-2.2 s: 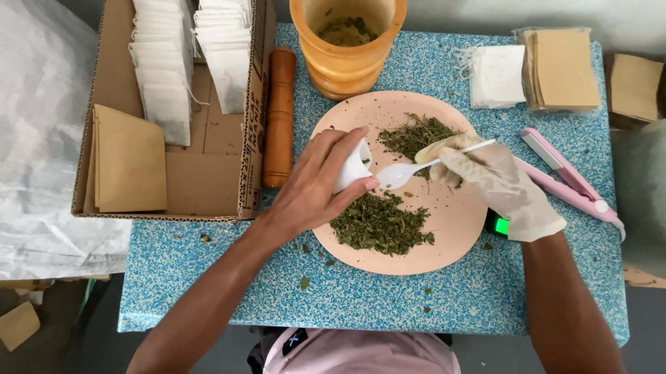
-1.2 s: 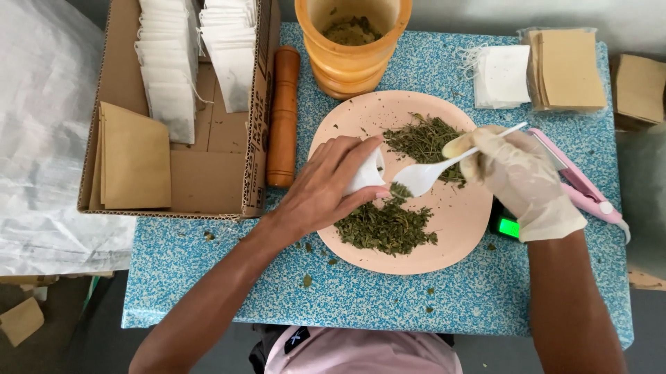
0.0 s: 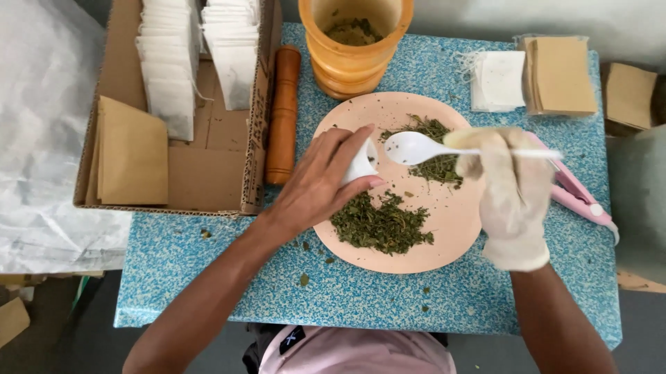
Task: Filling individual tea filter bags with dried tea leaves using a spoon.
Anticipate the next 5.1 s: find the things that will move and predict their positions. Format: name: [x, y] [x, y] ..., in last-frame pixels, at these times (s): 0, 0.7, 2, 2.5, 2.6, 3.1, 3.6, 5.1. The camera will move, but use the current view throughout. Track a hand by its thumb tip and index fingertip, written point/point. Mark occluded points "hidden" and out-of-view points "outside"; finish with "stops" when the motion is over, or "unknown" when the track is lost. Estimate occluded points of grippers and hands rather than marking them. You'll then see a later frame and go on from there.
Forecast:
white plastic spoon: [447, 151] [405, 174] [423, 151] [395, 168] [405, 171] [418, 143] [404, 160] [410, 155]
white tea filter bag: [361, 163] [360, 163] [373, 174] [373, 172] [371, 169] [360, 160] [359, 160] [368, 168]
left hand: [379, 184]/[370, 130] [377, 181]/[373, 128] [387, 202]/[381, 142] [386, 194]/[380, 140] [385, 191]/[378, 137] [374, 181]/[370, 125] [375, 179]/[371, 124] [383, 195]/[377, 136]
right hand: [489, 134]/[452, 137] [426, 156]/[411, 163] [454, 121]/[426, 135] [421, 173]/[405, 169] [435, 185]/[424, 183] [445, 126]/[422, 129] [422, 143]/[404, 150] [426, 143]/[401, 147]

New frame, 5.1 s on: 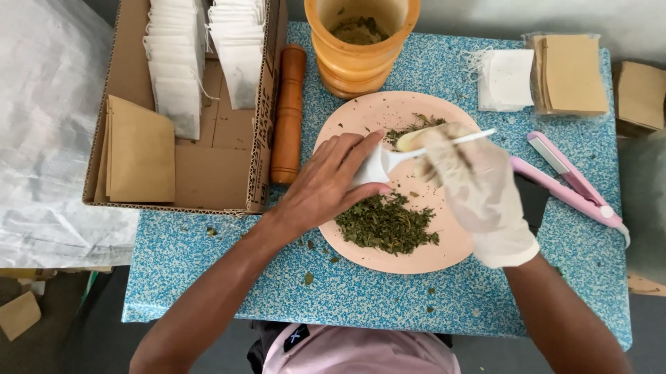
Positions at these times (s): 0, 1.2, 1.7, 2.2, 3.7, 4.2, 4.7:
white plastic spoon: [413, 154] [411, 170] [408, 173] [432, 163] [447, 163] [445, 181] [435, 179]
left hand: [386, 194]/[380, 134] [380, 181]/[379, 132] [382, 181]/[382, 130] [384, 189]/[379, 129] stops
right hand: [430, 142]/[405, 145] [432, 148]/[417, 161] [423, 149]/[408, 165] [463, 133]/[442, 150] [479, 131]/[440, 157] [449, 138]/[436, 173] [447, 140]/[426, 173]

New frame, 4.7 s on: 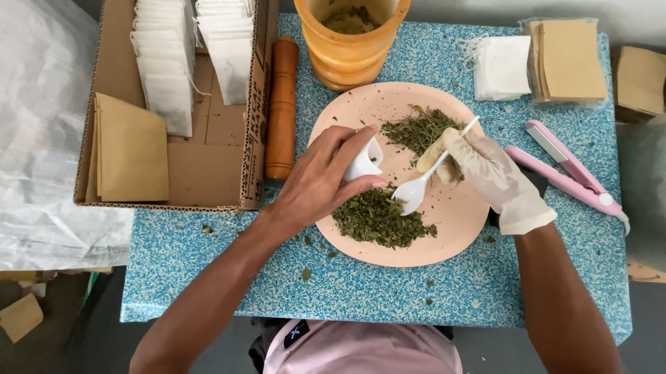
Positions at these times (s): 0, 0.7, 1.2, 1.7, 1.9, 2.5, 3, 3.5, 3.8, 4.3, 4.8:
white plastic spoon: [431, 171] [456, 151] [431, 141] [428, 135] [422, 139] [385, 183] [397, 172] [422, 177] [429, 163] [422, 169] [455, 143]
white tea filter bag: [363, 162] [371, 168] [369, 177] [367, 177] [367, 177] [362, 172] [352, 158] [352, 157] [354, 158] [356, 162] [364, 165]
left hand: [380, 184]/[376, 128] [385, 198]/[381, 143] [388, 201]/[385, 146] [386, 200]/[382, 143] [386, 200]/[381, 142] [383, 195]/[376, 134] [375, 178]/[366, 120] [376, 180]/[365, 117] [375, 182]/[367, 121] [378, 185]/[371, 126] [383, 188]/[375, 132]
right hand: [442, 132]/[422, 165] [498, 109]/[463, 140] [460, 97]/[425, 132] [456, 83]/[426, 124] [451, 96]/[414, 130] [400, 218]/[385, 188] [422, 141]/[397, 167] [442, 150]/[417, 171] [455, 135]/[427, 159] [444, 132]/[420, 160] [497, 111]/[461, 127]

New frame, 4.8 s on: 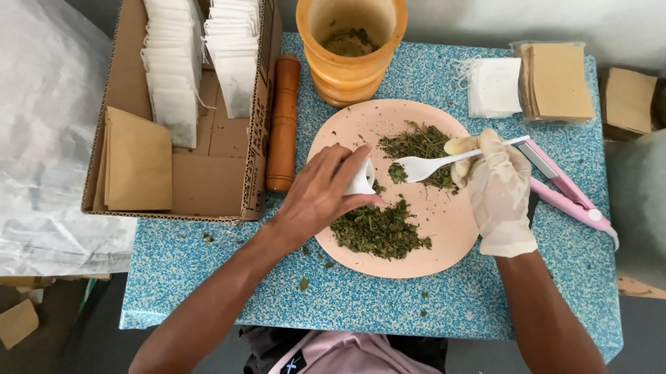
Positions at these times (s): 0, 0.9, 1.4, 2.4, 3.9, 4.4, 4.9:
white plastic spoon: [448, 160] [410, 196] [426, 181] [408, 179] [435, 165] [432, 167] [412, 188]
white tea filter bag: [361, 180] [374, 189] [355, 174] [352, 162] [363, 178] stops
left hand: [379, 201]/[372, 149] [386, 208]/[388, 156] [368, 189]/[365, 138] [368, 178]/[359, 130] [378, 201]/[373, 145] [381, 202]/[375, 144] [378, 197]/[372, 143]
right hand: [488, 131]/[454, 145] [433, 197]/[410, 194] [454, 187]/[439, 188] [426, 160]/[417, 170] [472, 134]/[442, 149] [466, 145]/[436, 157] [441, 198]/[420, 190]

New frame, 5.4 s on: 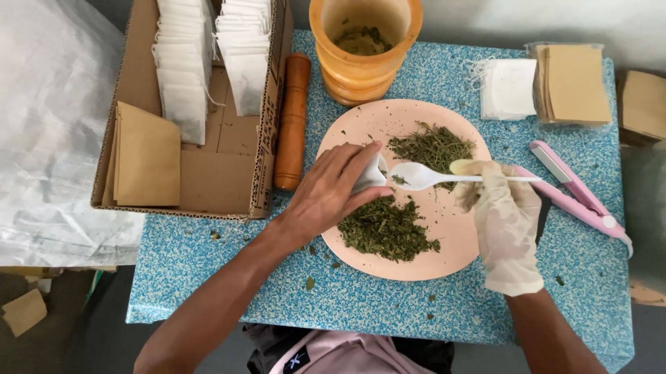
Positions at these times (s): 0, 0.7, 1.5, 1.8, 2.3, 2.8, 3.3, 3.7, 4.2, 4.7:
white plastic spoon: [446, 178] [428, 232] [423, 231] [423, 231] [423, 231] [429, 222] [446, 203] [415, 208] stops
white tea filter bag: [370, 173] [364, 171] [385, 179] [386, 176] [378, 168] [377, 180] [374, 182] [383, 202] [378, 203] [381, 208]
left hand: [387, 191]/[381, 144] [384, 185]/[374, 146] [374, 173]/[383, 149] [369, 168]/[380, 148] [384, 186]/[384, 147] [390, 208]/[387, 149] [388, 209]/[379, 162] [369, 216]/[389, 180] [370, 217]/[382, 183] [379, 231]/[391, 188]
right hand: [483, 161]/[459, 168] [431, 266]/[435, 233] [396, 165]/[402, 142] [402, 168]/[412, 155] [421, 215]/[430, 205] [432, 237]/[438, 230] [458, 220]/[458, 203] [425, 224]/[424, 203] [427, 218]/[427, 199] [422, 221]/[421, 203]

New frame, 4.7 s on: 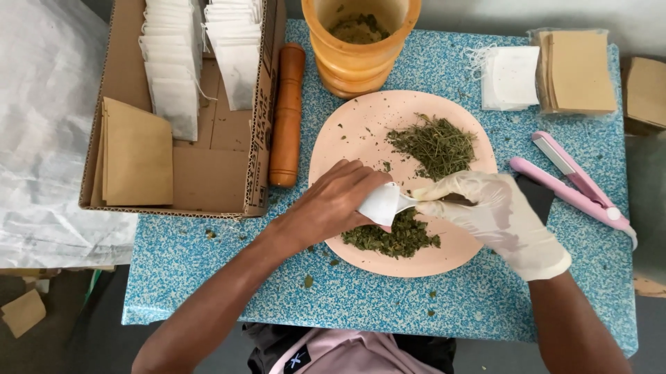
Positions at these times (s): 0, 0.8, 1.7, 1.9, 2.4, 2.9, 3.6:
white plastic spoon: [416, 202] [430, 207] [407, 208] [428, 206] [437, 193] [433, 176] [452, 205]
white tea filter bag: [380, 204] [372, 205] [378, 210] [372, 203] [373, 188] [367, 175] [365, 176]
left hand: [378, 227]/[390, 184] [372, 226]/[386, 181] [373, 228]/[398, 183] [372, 229]/[387, 179] [389, 229]/[382, 159] [373, 199]/[379, 145] [364, 198]/[373, 150]
right hand: [422, 217]/[420, 198] [437, 221]/[435, 204] [414, 219]/[420, 203] [443, 221]/[438, 206] [442, 205]/[440, 195] [424, 194]/[430, 186] [461, 217]/[460, 203]

